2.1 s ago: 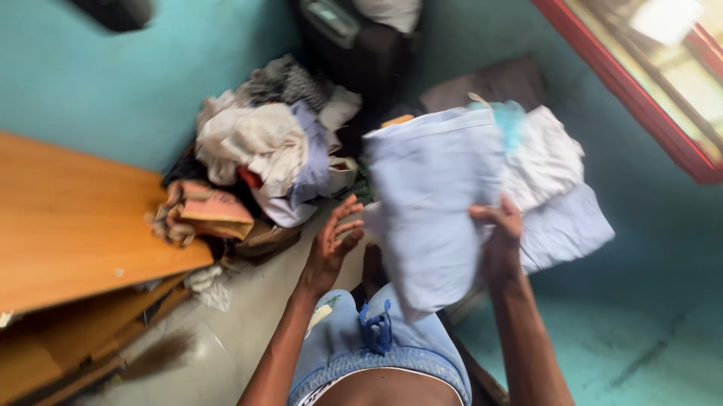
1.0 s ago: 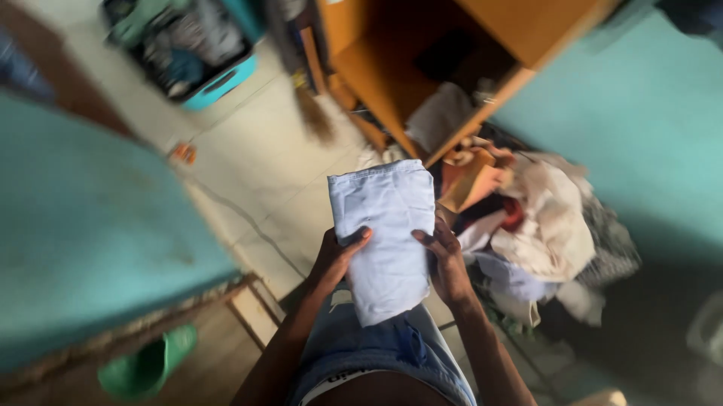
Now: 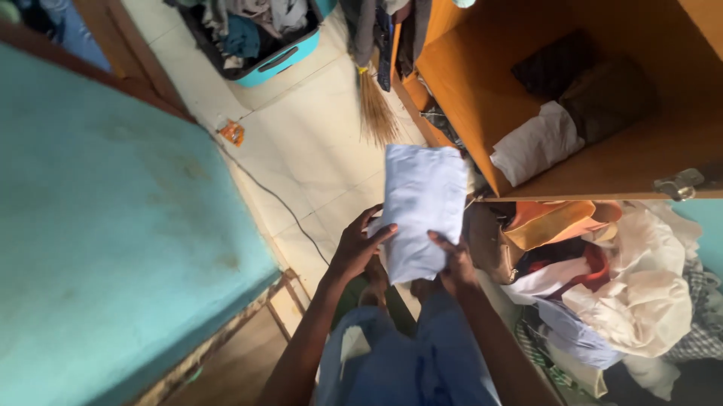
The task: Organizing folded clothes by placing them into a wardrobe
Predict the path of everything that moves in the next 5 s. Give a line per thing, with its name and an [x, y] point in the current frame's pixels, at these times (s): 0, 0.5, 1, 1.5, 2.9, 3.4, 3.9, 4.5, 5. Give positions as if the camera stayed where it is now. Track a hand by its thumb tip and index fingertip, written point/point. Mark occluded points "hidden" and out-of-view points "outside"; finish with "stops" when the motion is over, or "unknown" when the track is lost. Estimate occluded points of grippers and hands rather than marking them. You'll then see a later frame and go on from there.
folded light blue garment: [423, 209] [536, 141] [558, 137] stops
left hand: [400, 227]/[383, 207] [421, 224]/[415, 211] [435, 232]/[433, 220] [424, 237]/[422, 224] [532, 355]/[532, 327] outside outside outside outside
right hand: [451, 266]/[430, 235] [527, 154]/[533, 169] [565, 138]/[580, 150] [531, 151]/[555, 147] [588, 349]/[582, 337] outside outside outside outside

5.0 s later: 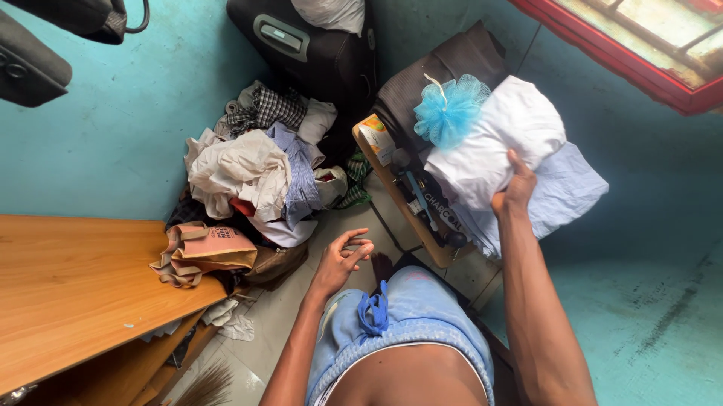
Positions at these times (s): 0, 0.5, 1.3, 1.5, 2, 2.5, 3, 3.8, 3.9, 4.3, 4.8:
folded white garment: [499, 142] [542, 150] [296, 253] [241, 318] outside outside [144, 405] [122, 292] [127, 294] [95, 329] [106, 332]
left hand: [374, 247]/[368, 232] [382, 245]/[377, 229] [270, 256]/[261, 234] [225, 316]/[213, 305] outside outside outside outside outside outside outside
right hand: [511, 144]/[510, 141] [563, 159]/[562, 153] [326, 258]/[327, 249] [267, 307]/[272, 300] outside outside [142, 401]/[158, 362] [143, 275]/[123, 267] [160, 281]/[139, 269] [115, 332]/[101, 308] [142, 344]/[126, 333]

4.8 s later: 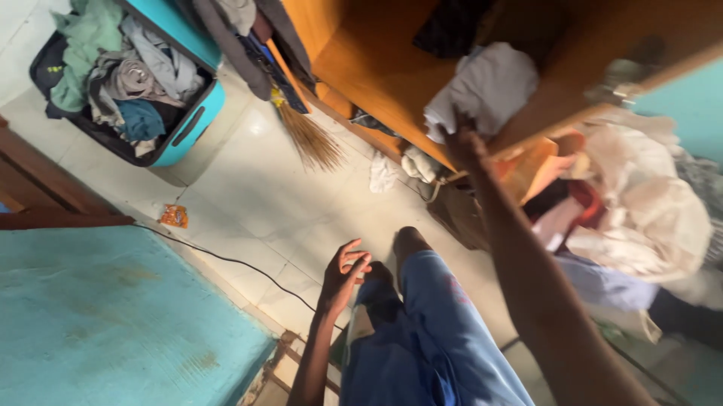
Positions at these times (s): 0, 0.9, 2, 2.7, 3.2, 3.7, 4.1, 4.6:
left hand: [370, 256]/[360, 241] outside/[545, 381] outside outside outside outside outside outside
right hand: [439, 125]/[455, 105] outside/[614, 399] outside outside outside outside outside outside

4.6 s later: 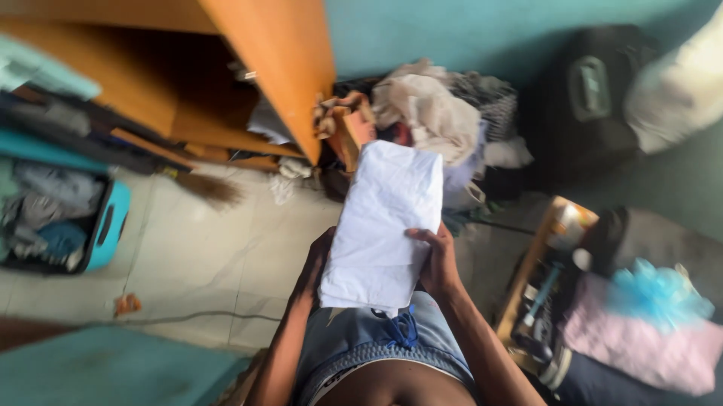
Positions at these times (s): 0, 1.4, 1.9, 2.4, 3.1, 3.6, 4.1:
folded pale blue garment: [382, 228] [200, 282] [227, 164] [271, 75] [259, 75] [221, 68] [184, 89]
left hand: [329, 230]/[344, 232] [207, 287]/[212, 295] [204, 215]/[196, 213] [237, 198]/[234, 194] [249, 199]/[246, 195] [242, 210]/[240, 205] [226, 288]/[224, 279]
right hand: [408, 232]/[414, 214] [223, 275]/[230, 258] [242, 167]/[246, 160] [308, 205]/[307, 202] [302, 202]/[305, 199] [269, 186]/[266, 180] [221, 175]/[223, 176]

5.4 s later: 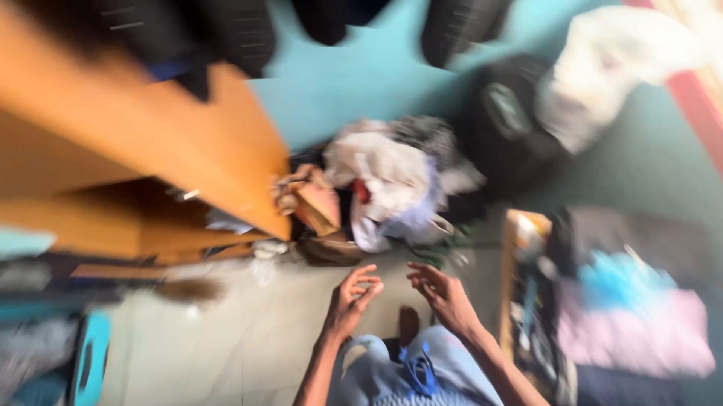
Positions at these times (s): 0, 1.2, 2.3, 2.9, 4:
folded pink cloth: [635, 333] [637, 324] [679, 342] outside [230, 304]
left hand: [379, 285]/[376, 268] [452, 280]/[449, 267] [443, 284]/[440, 271] [443, 288]/[441, 275] [204, 356]/[207, 336]
right hand: [413, 280]/[407, 268] [619, 332]/[619, 356] [670, 349]/[697, 378] outside [287, 302]/[306, 276]

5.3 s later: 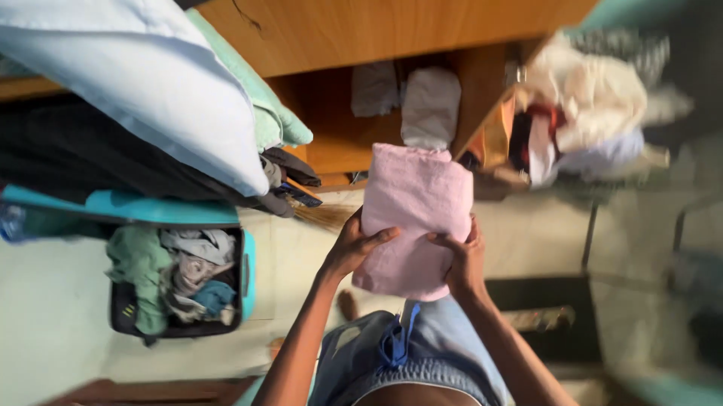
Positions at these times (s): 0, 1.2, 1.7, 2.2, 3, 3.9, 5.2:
folded pink cloth: [415, 221] [367, 157] [370, 75] [375, 76] [380, 82] [380, 82] hidden
left hand: [403, 233]/[393, 215] [368, 159]/[359, 153] [356, 100]/[358, 90] [378, 124]/[372, 97] [379, 150]/[371, 124] [406, 270]/[407, 235] [720, 216]/[718, 209]
right hand: [429, 239]/[451, 221] [380, 171]/[393, 155] [382, 73]/[397, 56] [391, 79]/[393, 59] [368, 108]/[379, 85] [457, 263]/[454, 254] outside

